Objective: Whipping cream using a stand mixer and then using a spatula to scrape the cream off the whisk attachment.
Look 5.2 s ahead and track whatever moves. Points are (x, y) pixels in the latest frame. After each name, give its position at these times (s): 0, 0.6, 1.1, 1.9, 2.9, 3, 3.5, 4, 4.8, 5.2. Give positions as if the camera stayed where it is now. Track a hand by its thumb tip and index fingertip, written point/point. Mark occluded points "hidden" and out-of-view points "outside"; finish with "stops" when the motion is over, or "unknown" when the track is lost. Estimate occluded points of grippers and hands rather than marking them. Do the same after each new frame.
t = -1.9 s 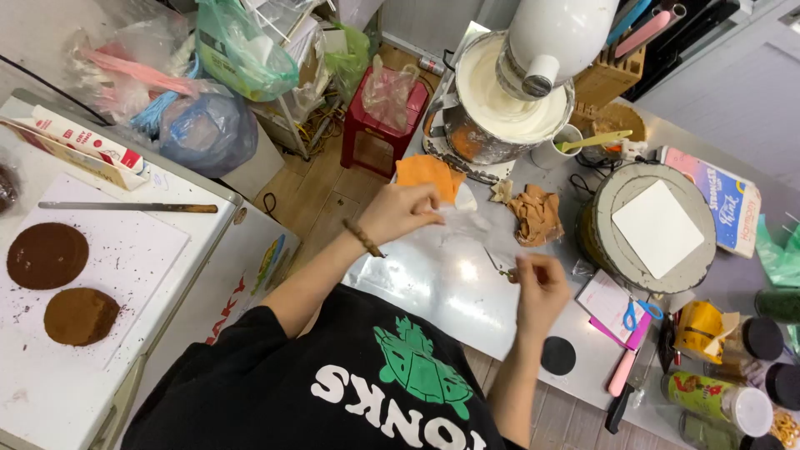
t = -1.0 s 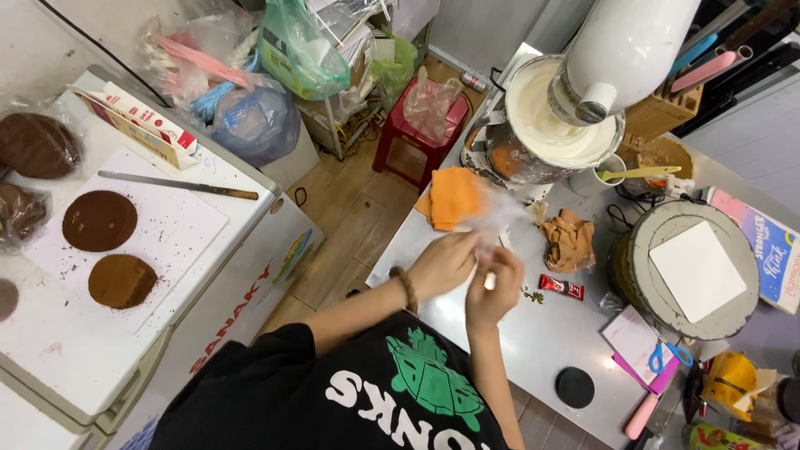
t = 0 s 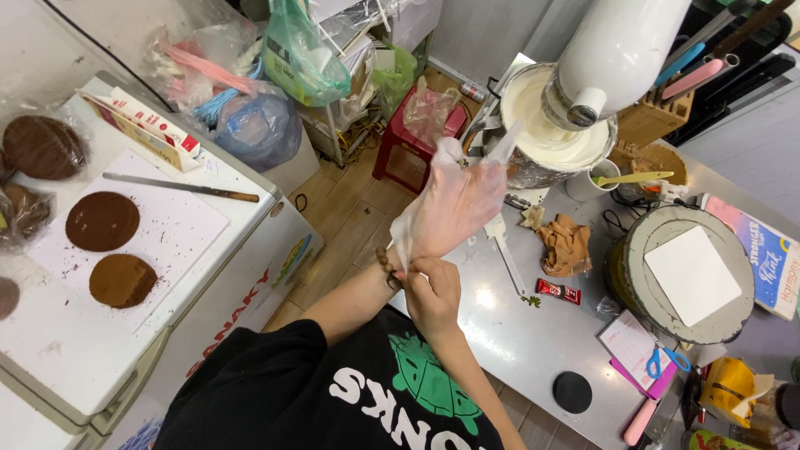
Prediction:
white stand mixer: (606, 63) (606, 63) (647, 7) outside outside outside (675, 0) outside outside outside
white spatula: (505, 250) (505, 250) (505, 250) (505, 250) (505, 250) (505, 250) (505, 250) (505, 250) (496, 241) (620, 233)
left hand: (447, 170)/(496, 166) (468, 121)/(446, 56) (619, 100)/(631, 29) (637, 98)/(657, 25) (629, 99)/(653, 24) (626, 107)/(659, 21) (611, 107)/(697, 32) outside (452, 170)/(455, 135) (458, 232)/(479, 212)
right hand: (397, 272)/(413, 279) (405, 272)/(415, 271) (634, 91)/(626, 94) (616, 85)/(612, 78) (654, 93)/(660, 82) (636, 142)/(645, 136) (587, 281)/(585, 270) (506, 262)/(503, 251) (499, 273)/(511, 276) (643, 269)/(640, 259)

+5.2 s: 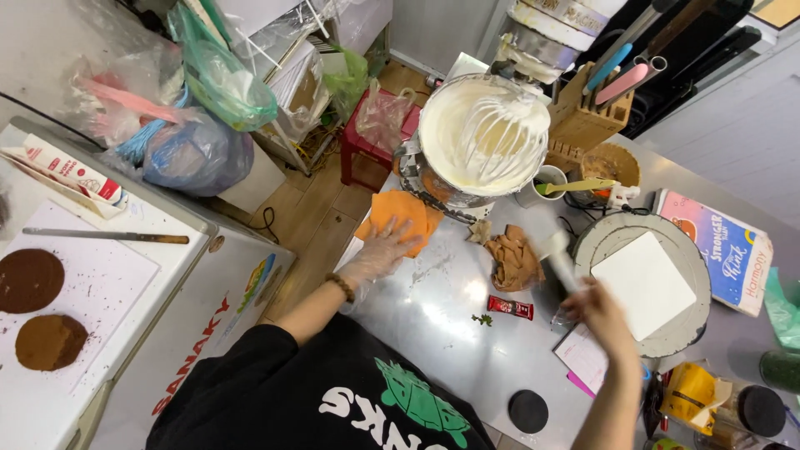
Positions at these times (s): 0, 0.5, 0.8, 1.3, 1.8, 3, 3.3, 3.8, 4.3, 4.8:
white spatula: (556, 256) (561, 119) (575, 133) (478, 131) (432, 176) (518, 210) (562, 175) (556, 197) (532, 185) (516, 181)
left hand: (398, 259)/(419, 236) (395, 261)/(412, 242) (396, 260)/(413, 242) (394, 271)/(409, 246) (373, 287)/(380, 253) (358, 264)/(364, 231) (376, 267)/(383, 233) (355, 272)/(363, 240) (363, 278)/(374, 247) (361, 281)/(372, 251)
right hand: (581, 293)/(580, 281) (586, 137)/(585, 138) (599, 167)/(595, 167) (490, 212)/(503, 170) (461, 232)/(462, 189) (556, 241)/(558, 215) (591, 222)/(597, 194) (602, 239)/(603, 208) (563, 222)/(558, 206) (545, 198)/(541, 183)

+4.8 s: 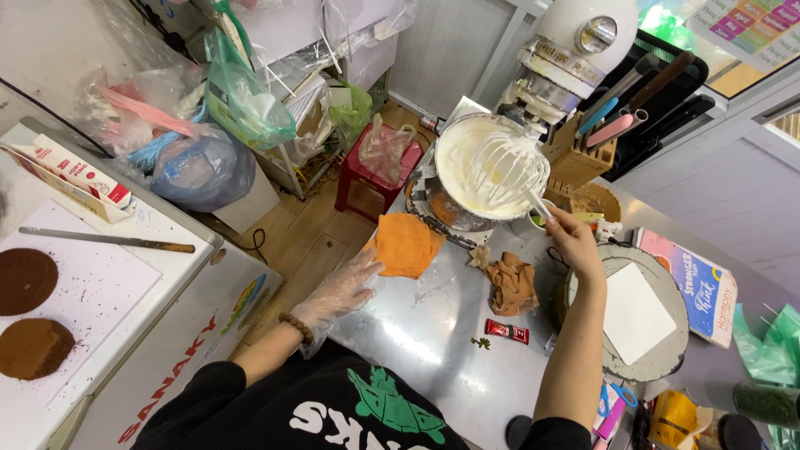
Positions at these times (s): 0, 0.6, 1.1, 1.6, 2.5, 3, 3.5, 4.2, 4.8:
white spatula: (532, 198) (533, 181) (540, 191) (530, 188) (521, 201) (522, 201) (521, 195) (527, 206) (532, 205)
left hand: (369, 293)/(381, 265) (370, 297)/(381, 270) (369, 299)/(380, 272) (369, 302)/(381, 277) (364, 306)/(378, 284) (362, 306)/(377, 285) (360, 307)/(375, 285) (360, 309)/(373, 289) (357, 311)/(370, 289)
right hand: (548, 219)/(544, 206) (535, 206)/(538, 189) (555, 211)/(554, 200) (530, 216)/(535, 201) (516, 239)/(524, 223) (514, 242)/(521, 224) (511, 230)/(520, 216) (529, 232)/(535, 213) (535, 216)/(544, 197)

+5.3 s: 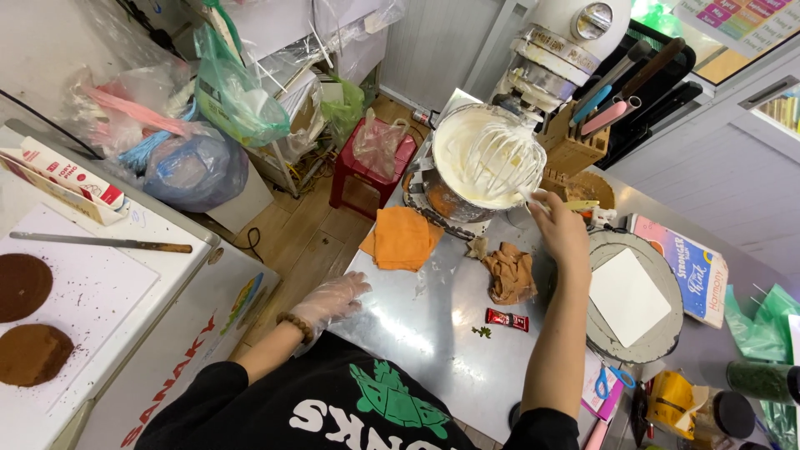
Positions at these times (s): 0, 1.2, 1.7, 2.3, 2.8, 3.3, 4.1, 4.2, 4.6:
steel mixing bowl: (481, 165) (481, 165) (481, 165) (481, 165) (496, 151) (502, 159) (491, 161) (492, 161) (495, 168)
white spatula: (525, 194) (576, 216) (463, 202) (524, 222) (510, 272) (506, 284) (471, 207) (461, 199) (463, 196)
left hand: (357, 308)/(369, 286) (363, 308)/(375, 287) (364, 312)/(377, 289) (421, 186)/(406, 136) (435, 125)/(452, 111) (451, 148)/(455, 142) (420, 177)/(435, 173) (409, 172)/(433, 172) (484, 115)/(490, 115)
right hand: (532, 205)/(537, 195) (588, 284)/(586, 264) (472, 254)/(474, 231) (501, 261)/(494, 264) (497, 307)/(487, 319) (496, 320)/(485, 326) (437, 207)/(423, 201) (428, 198)/(414, 198) (429, 196)/(415, 196)

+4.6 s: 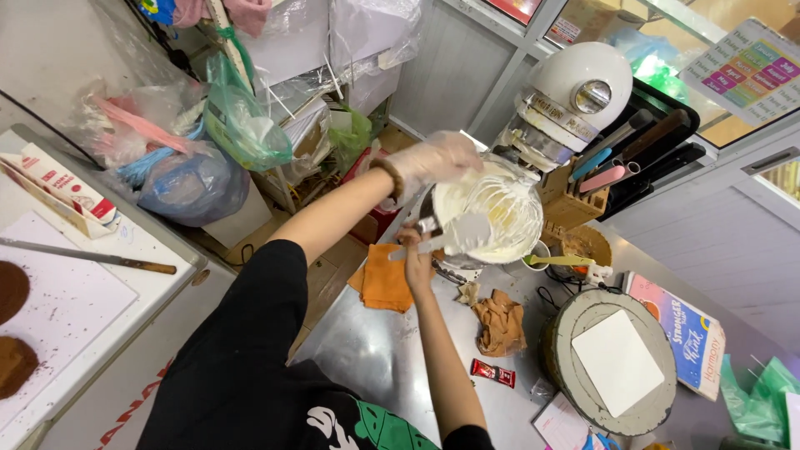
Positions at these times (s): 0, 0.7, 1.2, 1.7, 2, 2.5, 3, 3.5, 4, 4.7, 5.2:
steel mixing bowl: (484, 215) (479, 214) (479, 215) (481, 217) (478, 216) (470, 211) (465, 208) (471, 225) (443, 304) (438, 351) (438, 351)
wire whisk attachment: (504, 206) (506, 216) (494, 211) (497, 213) (501, 219) (488, 218) (451, 324) stops
white spatula: (450, 239) (468, 273) (467, 274) (468, 274) (469, 273) (476, 276) (505, 291) (537, 325) (526, 400) (540, 389) (542, 389)
left hand: (474, 164)/(480, 164) (492, 205)/(497, 207) (469, 173)/(474, 179) (495, 193)/(478, 192) (504, 199)/(464, 211) (518, 227)/(503, 233) (391, 206)/(389, 193) (418, 207)/(415, 181) (478, 206)/(483, 189) (416, 304)/(424, 277) (341, 317)/(347, 295)
right hand: (416, 235)/(402, 234) (428, 268)/(416, 275) (428, 270)/(415, 277) (429, 270)/(417, 277) (428, 268)/(417, 275) (424, 270)/(418, 265) (471, 272)/(450, 276) (504, 305)/(485, 309) (491, 377)/(468, 387) (569, 447)/(567, 439) (573, 437)/(583, 426)

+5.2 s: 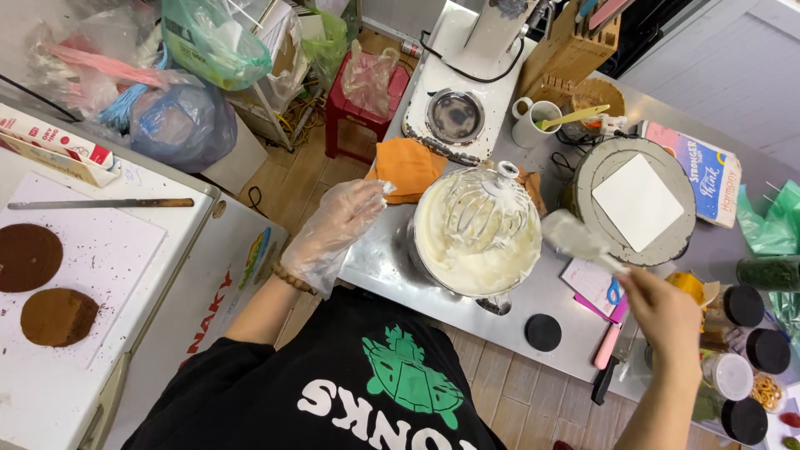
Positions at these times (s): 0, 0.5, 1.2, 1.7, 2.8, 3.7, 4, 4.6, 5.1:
wire whisk attachment: (485, 207) (485, 207) (485, 207) (485, 207) (484, 211) (477, 175) (466, 200) (482, 197) (496, 174)
white spatula: (585, 246) (558, 268) (539, 237) (542, 275) (586, 343) (597, 267) (596, 257) (605, 256) (611, 258)
left hand: (382, 208)/(382, 188) (385, 218)/(384, 200) (370, 218)/(369, 199) (368, 215)/(367, 196) (518, 183)/(512, 171) (477, 110)/(470, 111) (495, 145)/(465, 138) (529, 150)/(496, 148) (521, 102)/(503, 119)
right hand: (621, 279)/(628, 270) (592, 303)/(591, 285) (581, 280)/(584, 272) (569, 340)/(568, 320) (520, 358)/(530, 358) (549, 270)/(541, 272) (556, 261)/(548, 265) (563, 260)/(555, 260) (564, 260)/(556, 261)

